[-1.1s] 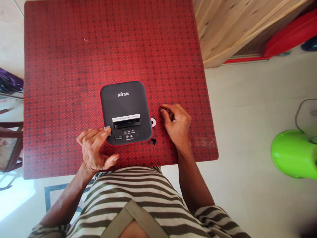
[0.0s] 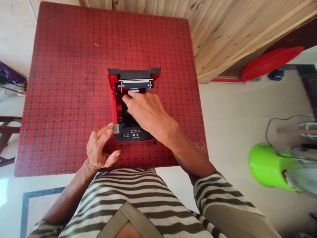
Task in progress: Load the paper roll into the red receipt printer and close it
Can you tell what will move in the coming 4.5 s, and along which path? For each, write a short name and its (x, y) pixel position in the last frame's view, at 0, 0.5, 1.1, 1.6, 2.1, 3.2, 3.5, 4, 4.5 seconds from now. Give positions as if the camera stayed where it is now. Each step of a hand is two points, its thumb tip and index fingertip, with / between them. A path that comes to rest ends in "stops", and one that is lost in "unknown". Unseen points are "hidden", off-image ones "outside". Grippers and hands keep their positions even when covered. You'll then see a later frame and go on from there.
black paper roll with white ends: (126, 106) (128, 104) (187, 82) (154, 102) stops
black paper roll with white ends: (156, 124) (156, 124) (156, 124) (156, 124) (155, 124) (128, 108) (128, 110) stops
left hand: (119, 150)/(111, 132) (120, 147)/(115, 128) (119, 145)/(115, 127) (118, 143)/(115, 126) (117, 142)/(114, 125) (120, 148)/(115, 126) (120, 148)/(114, 126) (111, 145)/(108, 123) (113, 108)/(105, 73)
right hand: (130, 102)/(124, 103) (132, 104)/(124, 101) (180, 86)/(182, 82) (148, 105)/(152, 101) (158, 128)/(157, 124) (135, 108)/(130, 109) (131, 106)/(130, 111) (131, 125)/(128, 121) (139, 118)/(133, 125)

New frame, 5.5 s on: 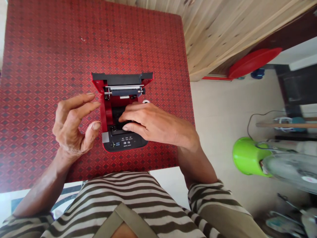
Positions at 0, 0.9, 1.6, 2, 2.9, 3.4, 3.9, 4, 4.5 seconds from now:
left hand: (99, 124)/(97, 103) (96, 120)/(95, 96) (119, 140)/(128, 104) (124, 161)/(128, 125) (108, 158)/(109, 146) (111, 161)/(106, 141) (112, 158)/(107, 142) (111, 158)/(107, 145) (109, 154)/(104, 140)
right hand: (124, 126)/(122, 131) (124, 127)/(119, 130) (123, 140)/(119, 135) (129, 139)/(120, 136) (162, 119)/(161, 118) (162, 118)/(160, 118) (162, 118)/(158, 115) (149, 117)/(142, 115) (119, 113)/(115, 113)

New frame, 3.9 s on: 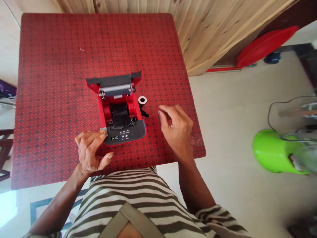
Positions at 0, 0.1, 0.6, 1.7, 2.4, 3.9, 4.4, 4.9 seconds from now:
black paper roll with white ends: (142, 102) (142, 102) (142, 102) (142, 102) (161, 96) (119, 111) stops
black paper roll with white ends: (119, 110) (119, 110) (114, 110) (147, 124) stops
left hand: (112, 152)/(105, 137) (112, 152)/(106, 139) (110, 149)/(103, 134) (108, 148)/(100, 134) (107, 147)/(101, 134) (98, 146)/(93, 125) (111, 108)/(109, 77) (120, 144)/(121, 118)
right hand: (158, 112)/(154, 110) (143, 111)/(137, 109) (117, 110)/(114, 111) (151, 129)/(150, 118) (155, 105)/(150, 98) (120, 127)/(116, 130) (130, 133)/(120, 132) (128, 129)/(125, 131)

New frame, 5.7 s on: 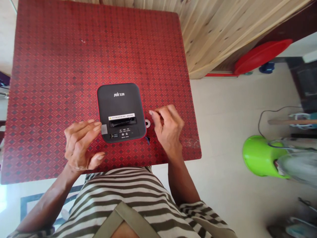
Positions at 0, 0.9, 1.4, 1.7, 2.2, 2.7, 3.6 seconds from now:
black paper roll with white ends: (120, 108) (120, 108) (120, 108) (120, 108) (117, 106) (122, 109) (145, 99)
left hand: (105, 154)/(102, 131) (111, 151)/(105, 132) (113, 151)/(106, 134) (112, 148)/(106, 136) (111, 148)/(106, 135) (111, 147)/(105, 134) (112, 145)/(106, 133)
right hand: (149, 112)/(151, 119) (150, 108)/(153, 118) (164, 159)/(148, 153) unknown

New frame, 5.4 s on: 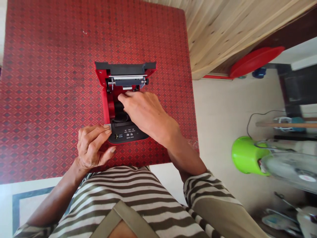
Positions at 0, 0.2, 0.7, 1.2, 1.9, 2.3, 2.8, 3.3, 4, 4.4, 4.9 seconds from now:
black paper roll with white ends: hidden (124, 107) (124, 107) (124, 107) (124, 107) (124, 107) (124, 107) (124, 107) (124, 107) (119, 106) (175, 110)
left hand: (114, 146)/(110, 133) (114, 148)/(111, 134) (106, 142)/(102, 123) (113, 95)/(96, 32) (131, 149)/(134, 116) (131, 147)/(133, 118) (116, 149)/(109, 134) (116, 151)/(110, 134) (117, 149)/(111, 133) (115, 148)/(110, 135) (115, 147)/(108, 133)

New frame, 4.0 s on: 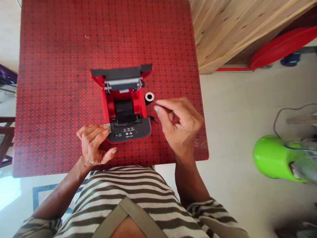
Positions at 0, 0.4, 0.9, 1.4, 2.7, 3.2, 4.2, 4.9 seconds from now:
black paper roll with white ends: (149, 99) (149, 99) (149, 99) (149, 99) (135, 104) (121, 107) (120, 107) hidden
black paper roll with white ends: (124, 108) (119, 106) (172, 108) (152, 130) stops
left hand: (117, 148)/(110, 132) (116, 147)/(109, 134) (115, 146)/(108, 133) (113, 145)/(107, 131) (115, 145)/(109, 132) (115, 145)/(109, 131) (109, 69)/outside (129, 151)/(132, 116)
right hand: (156, 106)/(153, 105) (119, 100)/(117, 106) (162, 120)/(167, 107) (149, 132)/(147, 128) (140, 110)/(132, 101) (125, 102)/(122, 107) (132, 123)/(123, 124) (135, 130)/(125, 127)

